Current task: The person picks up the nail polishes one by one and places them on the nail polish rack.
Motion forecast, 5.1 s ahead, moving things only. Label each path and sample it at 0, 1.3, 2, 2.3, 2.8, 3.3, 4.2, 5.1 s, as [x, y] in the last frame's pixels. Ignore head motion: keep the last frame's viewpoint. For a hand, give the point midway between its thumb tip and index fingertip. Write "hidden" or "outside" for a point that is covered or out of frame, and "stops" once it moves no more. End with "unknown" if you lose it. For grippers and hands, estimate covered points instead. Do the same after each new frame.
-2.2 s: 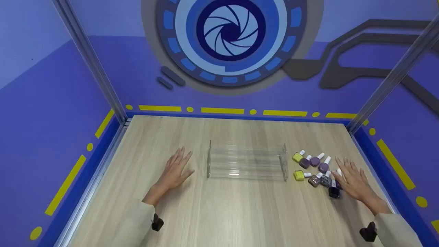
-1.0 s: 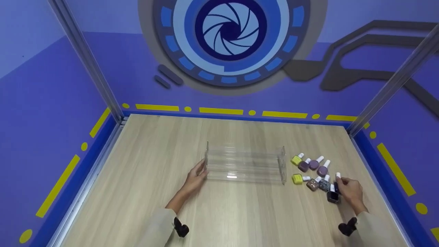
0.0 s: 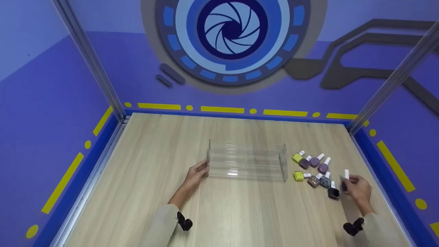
dark purple nail polish bottle: [346, 182] [303, 157] [272, 149] [259, 148] [240, 144] [229, 143] [224, 145] [224, 145]
right hand: [348, 181] [306, 155] [275, 148] [262, 147] [244, 142] [234, 143] [230, 143] [323, 149]

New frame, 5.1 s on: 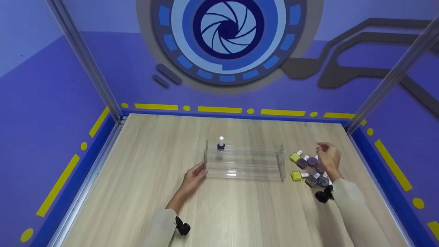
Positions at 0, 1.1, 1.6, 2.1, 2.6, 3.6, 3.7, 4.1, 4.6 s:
mauve nail polish bottle: [320, 168] [321, 166] [324, 164] [331, 165] [329, 154] [284, 152] [281, 152] [270, 154] [255, 156]
right hand: [320, 148] [326, 166] [326, 164] [336, 163] [333, 153] [286, 150] [284, 151] [273, 153] [258, 158]

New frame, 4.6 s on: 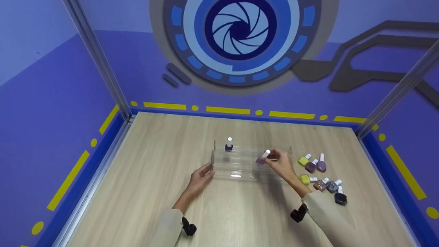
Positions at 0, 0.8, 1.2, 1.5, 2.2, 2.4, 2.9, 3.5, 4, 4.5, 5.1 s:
mauve nail polish bottle: [263, 158] [237, 157] [232, 158] stops
right hand: [266, 160] [240, 159] [233, 159] [230, 159] [262, 158] [278, 157] [315, 158] [331, 163] [331, 162] [328, 163] [327, 168]

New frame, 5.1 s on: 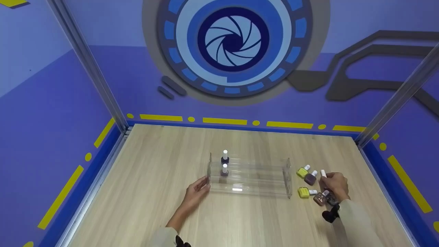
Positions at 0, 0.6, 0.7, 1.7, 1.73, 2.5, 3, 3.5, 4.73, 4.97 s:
mauve nail polish bottle: [324, 181] [329, 182] [329, 182] [330, 172] [330, 171] [311, 166] [295, 167] [282, 170] [248, 179] [239, 181]
right hand: [326, 179] [331, 179] [333, 180] [335, 168] [334, 167] [315, 164] [299, 165] [284, 168] [251, 180] [243, 182]

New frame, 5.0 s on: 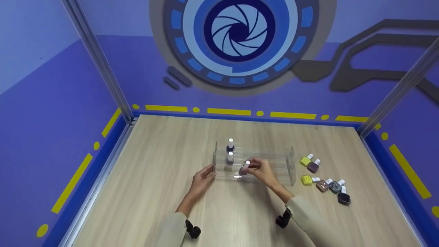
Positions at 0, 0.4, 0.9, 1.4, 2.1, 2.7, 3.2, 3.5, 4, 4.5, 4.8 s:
mauve nail polish bottle: [244, 169] [234, 172] stops
black nail polish bottle: [344, 197] [344, 197] [344, 197] [344, 197] [344, 197] [344, 197] [344, 197] [343, 196] [345, 193] [345, 190] [339, 183]
right hand: [248, 169] [236, 172] [233, 172] [242, 171] [289, 167] [342, 177] [347, 192] [349, 194] [350, 189] [350, 187] [344, 181]

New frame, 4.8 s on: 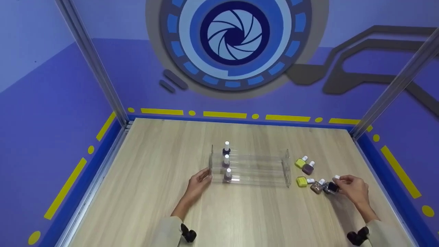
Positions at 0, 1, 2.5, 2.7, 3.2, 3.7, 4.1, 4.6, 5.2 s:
black nail polish bottle: [333, 185] [316, 177] [286, 165] [283, 162] [279, 157] [276, 154] [271, 152] [262, 152] [254, 153]
right hand: [337, 183] [319, 175] [290, 164] [287, 161] [283, 155] [280, 152] [274, 150] [265, 150] [257, 152]

